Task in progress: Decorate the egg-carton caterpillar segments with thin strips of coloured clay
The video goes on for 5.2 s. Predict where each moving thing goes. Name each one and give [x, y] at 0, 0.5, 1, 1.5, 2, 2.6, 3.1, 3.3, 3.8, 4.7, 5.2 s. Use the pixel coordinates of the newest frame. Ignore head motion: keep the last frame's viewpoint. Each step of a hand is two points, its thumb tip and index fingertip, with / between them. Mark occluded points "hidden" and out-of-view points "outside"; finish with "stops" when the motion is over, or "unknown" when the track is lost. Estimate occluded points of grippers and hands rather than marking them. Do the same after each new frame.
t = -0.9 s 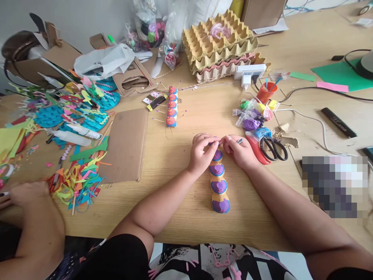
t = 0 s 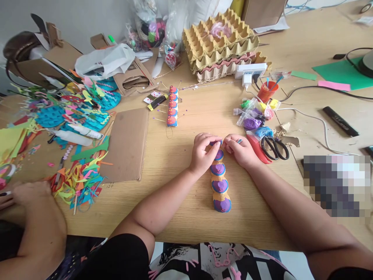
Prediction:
small strip of pink-purple clay: [222, 141] [223, 141] [223, 140] [221, 140] [223, 139] [217, 140] [211, 137] [211, 138] [213, 138] [223, 141] [222, 141]
left hand: [219, 141]/[221, 140] [223, 144]/[222, 143] [221, 142]/[221, 142] [219, 141]/[221, 140] [220, 142]/[223, 140] [215, 139]/[218, 138] [210, 137]/[213, 136] [210, 137]/[213, 136] [212, 138]/[215, 137] [223, 143]/[221, 142] [221, 142]/[221, 142]
right hand: [222, 137]/[228, 149] [224, 137]/[226, 152] [226, 135]/[227, 151] [223, 136]/[223, 143] [226, 133]/[230, 148] [225, 134]/[222, 142] [226, 133]/[224, 146] [222, 137]/[225, 140] [222, 138]/[228, 147] [223, 137]/[230, 151] [222, 139]/[225, 150]

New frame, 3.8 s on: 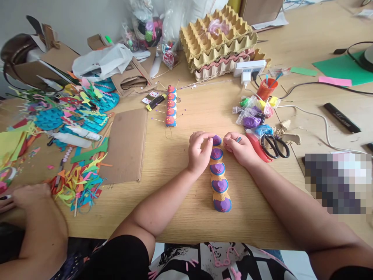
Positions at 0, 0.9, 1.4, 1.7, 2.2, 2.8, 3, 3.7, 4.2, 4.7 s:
small strip of pink-purple clay: [212, 138] [222, 140] stops
left hand: [211, 137]/[214, 137] [222, 143]/[220, 141] [220, 141]/[220, 141] [221, 142]/[220, 138] [217, 140]/[220, 141] [224, 144]/[221, 140] [220, 142]/[221, 139] stops
right hand: [221, 137]/[227, 146] [222, 136]/[230, 150] [221, 138]/[224, 149] [222, 137]/[225, 148] [221, 138]/[223, 145] [221, 138]/[223, 145] [222, 137]/[225, 146] [220, 141]/[223, 147] [233, 133]/[233, 133] [222, 140]/[221, 144]

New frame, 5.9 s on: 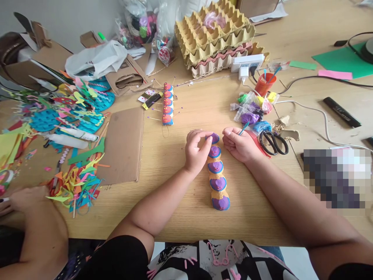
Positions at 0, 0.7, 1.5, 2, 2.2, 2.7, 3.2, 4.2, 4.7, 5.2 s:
thin blue clay tool: [243, 129] [245, 129] [244, 128] [243, 128] [242, 128] [241, 128] [234, 136] stops
small strip of pink-purple clay: [211, 137] [211, 136] [210, 136] [211, 136] [210, 136] [210, 137] [219, 139] [216, 138] stops
left hand: [210, 136]/[211, 135] [209, 136]/[211, 135] [209, 136]/[211, 135] [210, 136]/[211, 135] [210, 135]/[211, 135] [210, 135]/[211, 135] [219, 141]/[217, 140] [214, 137]/[215, 137] stops
right hand: [224, 131]/[226, 136] [230, 126]/[231, 140] [226, 129]/[227, 135] [228, 126]/[231, 139] [225, 131]/[230, 136] [225, 130]/[230, 138] [220, 132]/[224, 147] [218, 133]/[219, 141] [217, 137]/[219, 140] [218, 137]/[220, 141]

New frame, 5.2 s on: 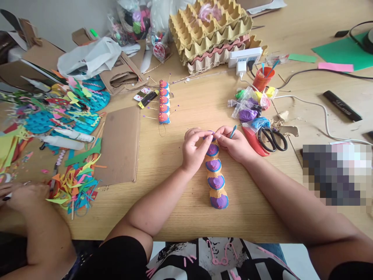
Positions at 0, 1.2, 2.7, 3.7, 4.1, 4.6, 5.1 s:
thin blue clay tool: [233, 132] [233, 132] [232, 132] [226, 137] stops
left hand: [211, 135]/[212, 134] [211, 135]/[211, 136] [212, 136]/[212, 137] [203, 141]/[204, 130] stops

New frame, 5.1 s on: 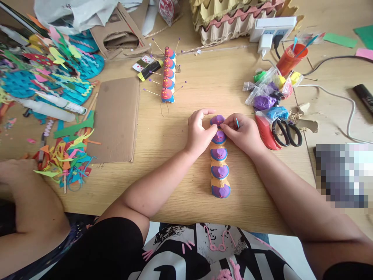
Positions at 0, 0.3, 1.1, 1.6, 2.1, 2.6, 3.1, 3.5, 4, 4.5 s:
thin blue clay tool: [237, 123] [237, 122] [245, 119] [240, 120] [242, 120] [248, 116] [259, 114] [257, 111] [247, 108] [252, 107]
left hand: [212, 126]/[214, 114] [212, 125]/[213, 114] [208, 126]/[212, 113] [208, 126]/[212, 113] [209, 126]/[211, 113] [211, 116]/[210, 112] [210, 109]/[208, 114] stops
right hand: [219, 125]/[224, 127] [218, 124]/[224, 127] [223, 118]/[229, 122] [220, 123]/[225, 123] [221, 122]/[227, 122] [235, 107]/[230, 124] [236, 113]/[236, 110] [238, 104]/[242, 108] [231, 109]/[235, 109] [235, 107]/[237, 106]

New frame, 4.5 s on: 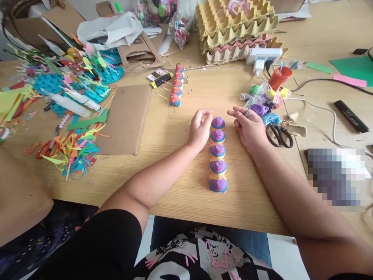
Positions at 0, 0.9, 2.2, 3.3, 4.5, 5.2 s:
purple, blue and orange egg-carton caterpillar: [218, 152] [218, 151] [215, 133] [215, 129] [216, 126] [215, 124]
thin blue clay tool: [248, 110] [238, 119] [242, 120] [234, 124] stops
left hand: [211, 111]/[211, 113] [212, 113]/[210, 110] [206, 110]/[207, 108] [205, 108]/[207, 108] [207, 109]/[208, 109] [203, 108]/[205, 108]
right hand: [233, 109]/[235, 110] [227, 113]/[232, 132] [231, 111]/[225, 125] [224, 122]/[224, 126] [224, 121]/[224, 127] [227, 123]/[224, 126]

